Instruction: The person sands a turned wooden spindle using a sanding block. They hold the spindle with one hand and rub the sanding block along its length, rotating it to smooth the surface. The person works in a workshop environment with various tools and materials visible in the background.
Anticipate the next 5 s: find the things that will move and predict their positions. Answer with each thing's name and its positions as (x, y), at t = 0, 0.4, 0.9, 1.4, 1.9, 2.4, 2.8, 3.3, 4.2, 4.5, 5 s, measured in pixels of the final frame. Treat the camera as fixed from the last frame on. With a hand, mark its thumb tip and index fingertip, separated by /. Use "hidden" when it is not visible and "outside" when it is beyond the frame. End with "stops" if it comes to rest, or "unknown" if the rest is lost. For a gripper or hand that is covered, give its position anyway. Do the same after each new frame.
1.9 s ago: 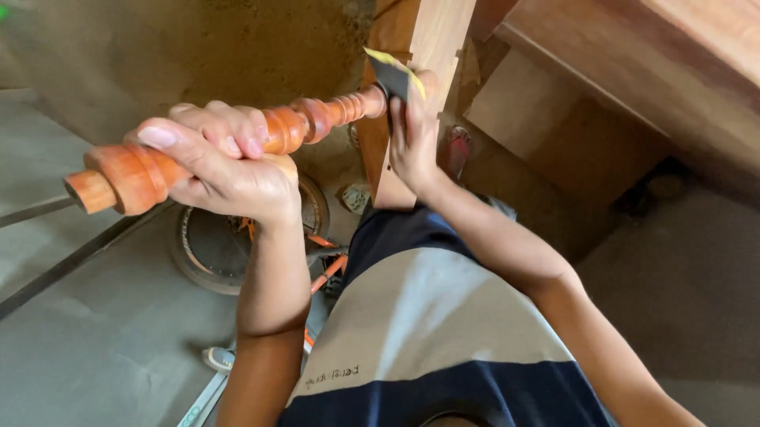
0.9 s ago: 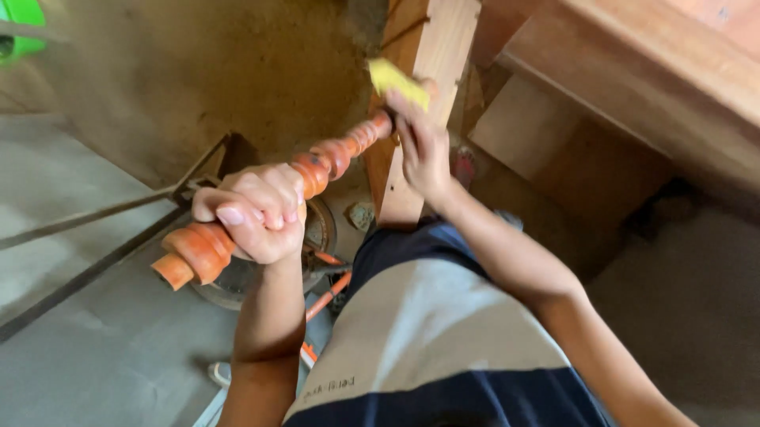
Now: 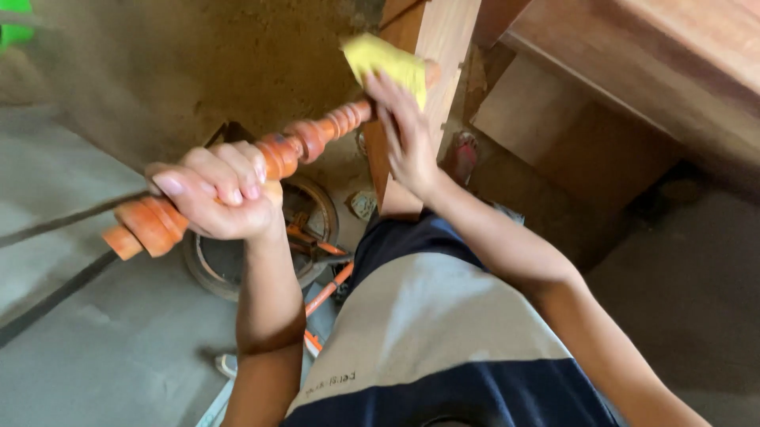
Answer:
turned orange wooden spindle: (273, 159) (274, 161) (285, 168) (297, 156) (318, 161) (295, 147) (301, 167) (298, 168) (286, 152) (293, 150) (313, 159)
black and yellow folded sandpaper: (387, 71) (415, 112) (393, 83) (466, 138) (418, 92) (411, 126) (405, 106) (402, 103) (427, 124) (407, 82) (417, 80)
left hand: (164, 184)/(221, 194) (178, 183)/(219, 191) (198, 191)/(237, 198) (210, 197)/(245, 188) (272, 213)/(286, 189) (204, 152)/(249, 167) (218, 171)/(267, 196) (236, 173)/(288, 203) (194, 157)/(255, 185) (208, 159)/(253, 180) (244, 160)/(294, 183)
right hand: (382, 109)/(368, 79) (420, 135)/(409, 112) (395, 123)/(389, 89) (466, 142)/(464, 128) (418, 92)/(417, 104) (410, 139)/(415, 156) (394, 104)/(388, 106) (400, 108)/(400, 124) (423, 138)/(419, 135) (399, 104)/(390, 103) (419, 114)/(392, 99)

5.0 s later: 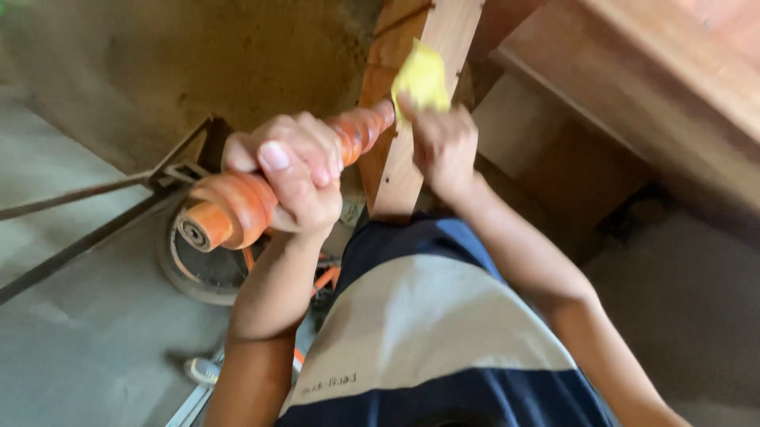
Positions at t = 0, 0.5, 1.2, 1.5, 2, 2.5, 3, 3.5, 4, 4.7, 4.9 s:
turned orange wooden spindle: (329, 145) (315, 138) (300, 137) (259, 100) (282, 130) (298, 146) (313, 145) (316, 143) (302, 141) (251, 109) (268, 110)
black and yellow folded sandpaper: (422, 81) (421, 113) (411, 118) (448, 126) (428, 68) (399, 88) (399, 76) (396, 70) (396, 72) (393, 105) (386, 65)
left hand: (261, 140)/(307, 168) (232, 151)/(255, 163) (198, 143)/(224, 143) (91, 116)/(140, 86) (138, 138)/(216, 166) (183, 154)/(211, 159) (222, 170)/(233, 175) (226, 173)/(236, 174) (190, 147)/(215, 158) (95, 103)/(161, 133) (118, 104)/(187, 139)
right hand: (421, 114)/(395, 98) (422, 129)/(422, 131) (414, 144)/(400, 127) (440, 132)/(455, 135) (425, 86)/(426, 93) (402, 95)/(409, 115) (400, 91)/(397, 91) (401, 90)/(387, 91) (385, 104)/(377, 82) (387, 131)/(375, 111) (372, 96)/(363, 71)

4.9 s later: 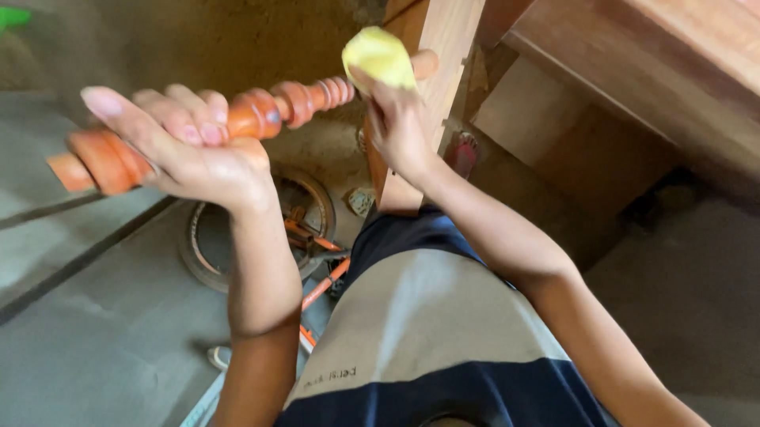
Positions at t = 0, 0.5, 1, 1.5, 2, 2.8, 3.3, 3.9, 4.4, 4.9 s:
turned orange wooden spindle: (253, 115) (289, 133) (284, 127) (305, 151) (290, 154) (299, 157) (324, 172) (274, 136) (277, 143) (270, 132)
black and yellow folded sandpaper: (379, 62) (402, 72) (454, 134) (425, 106) (403, 84) (430, 124) (394, 91) (494, 118) (399, 127) (377, 77)
left hand: (103, 118)/(175, 148) (216, 126)/(224, 142) (193, 126)/(212, 134) (213, 152)/(214, 168) (201, 158)/(205, 171) (220, 208)/(219, 193) (274, 231)/(263, 203) (150, 173)/(173, 162) (149, 162)/(166, 166) (122, 130)/(160, 146)
right hand: (367, 94)/(356, 69) (403, 99)/(381, 74) (451, 133)/(447, 140) (428, 109)/(423, 107) (401, 97)/(393, 78) (425, 146)/(421, 143) (400, 104)/(406, 117) (499, 112)/(498, 136) (400, 147)/(383, 136) (362, 99)/(355, 96)

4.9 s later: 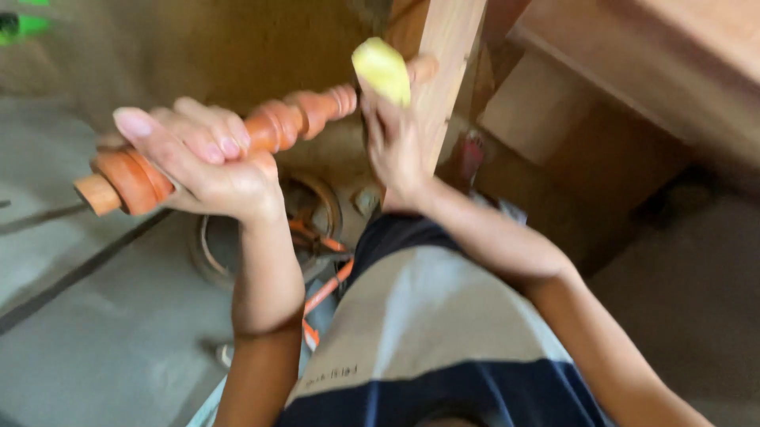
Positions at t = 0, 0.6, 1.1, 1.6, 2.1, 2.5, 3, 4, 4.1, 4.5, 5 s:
turned orange wooden spindle: (271, 127) (259, 124) (301, 143) (278, 128) (280, 123) (276, 140) (268, 145) (289, 153) (297, 150) (309, 151) (306, 158)
black and yellow folded sandpaper: (381, 72) (383, 61) (404, 60) (445, 85) (444, 117) (422, 120) (383, 94) (405, 93) (399, 64) (400, 72) (441, 137)
left hand: (127, 123)/(164, 139) (105, 121)/(180, 152) (208, 148)/(217, 168) (149, 133)/(175, 153) (186, 135)/(195, 136) (143, 189)/(185, 165) (131, 158)/(203, 169) (180, 169)/(192, 176) (202, 175)/(206, 183) (224, 189)/(227, 189) (220, 196)/(229, 190)
right hand: (366, 94)/(359, 92) (385, 82)/(378, 86) (396, 95)/(400, 100) (432, 107)/(436, 112) (439, 120)/(437, 101) (423, 115)/(420, 107) (369, 113)/(360, 95) (406, 118)/(400, 104) (394, 104)/(385, 97) (403, 97)/(405, 110) (433, 152)/(423, 140)

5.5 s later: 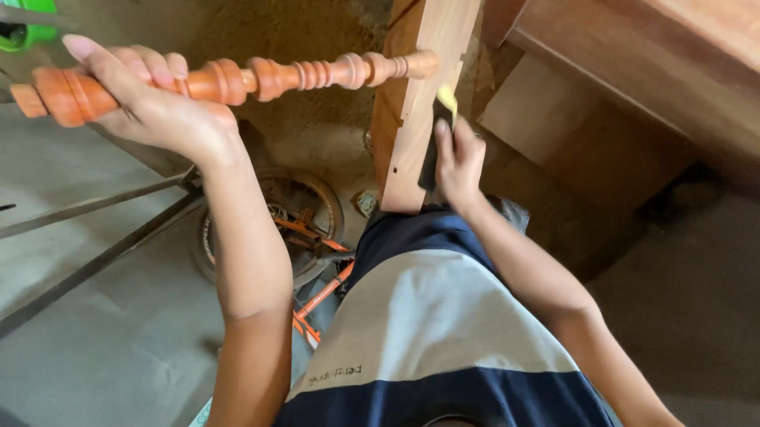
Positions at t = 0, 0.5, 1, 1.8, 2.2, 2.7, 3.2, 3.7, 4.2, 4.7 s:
turned orange wooden spindle: (226, 82) (240, 107) (266, 116) (270, 140) (295, 148) (278, 155) (242, 113) (282, 128) (315, 120) (305, 150)
black and yellow folded sandpaper: (441, 123) (393, 104) (379, 64) (354, 84) (346, 72) (336, 73) (395, 96) (345, 100) (384, 91) (376, 96)
left hand: (78, 54)/(126, 87) (100, 84)/(146, 107) (148, 97)/(186, 125) (223, 105)/(222, 139) (247, 108)/(249, 144) (229, 116)/(232, 141) (166, 79)/(194, 86) (226, 75)/(251, 101) (264, 89)/(285, 121) (267, 115)/(276, 133)
right hand: (437, 126)/(440, 145) (385, 115)/(377, 95) (380, 105)/(370, 76) (366, 124)/(352, 81) (359, 105)/(345, 73) (356, 109)/(335, 70) (400, 117)/(388, 78) (352, 99)/(333, 89) (397, 90)/(385, 96) (390, 108)/(386, 126)

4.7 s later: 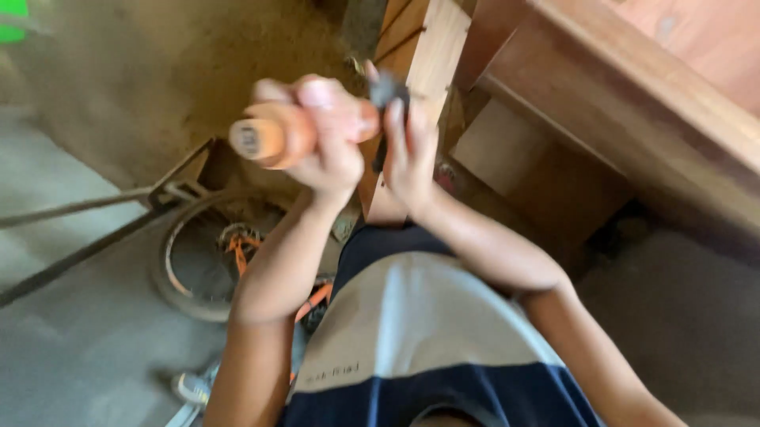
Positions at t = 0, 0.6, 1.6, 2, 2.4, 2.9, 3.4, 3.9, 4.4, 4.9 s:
turned orange wooden spindle: (342, 123) (325, 83) (316, 95) (299, 89) (305, 75) (297, 87) (294, 83) (299, 88) (309, 95) (308, 86)
black and yellow folded sandpaper: (387, 100) (444, 205) (353, 57) (359, 108) (368, 83) (360, 67) (358, 93) (395, 27) (366, 102) (368, 101)
left hand: (317, 86)/(317, 108) (260, 56)/(264, 67) (224, 77)/(265, 108) (217, 71)/(233, 84) (193, 101)/(225, 76) (218, 78)/(249, 91) (216, 58)/(243, 77) (224, 85)/(247, 94) (218, 93)/(246, 101) (230, 86)/(252, 93)
right hand: (399, 110)/(393, 127) (460, 184)/(459, 187) (352, 75)/(354, 82) (374, 131)/(367, 145) (357, 101)/(360, 100) (353, 109)/(343, 70) (354, 125)/(347, 86) (421, 82)/(394, 47) (362, 85)/(360, 99) (362, 87)/(357, 95)

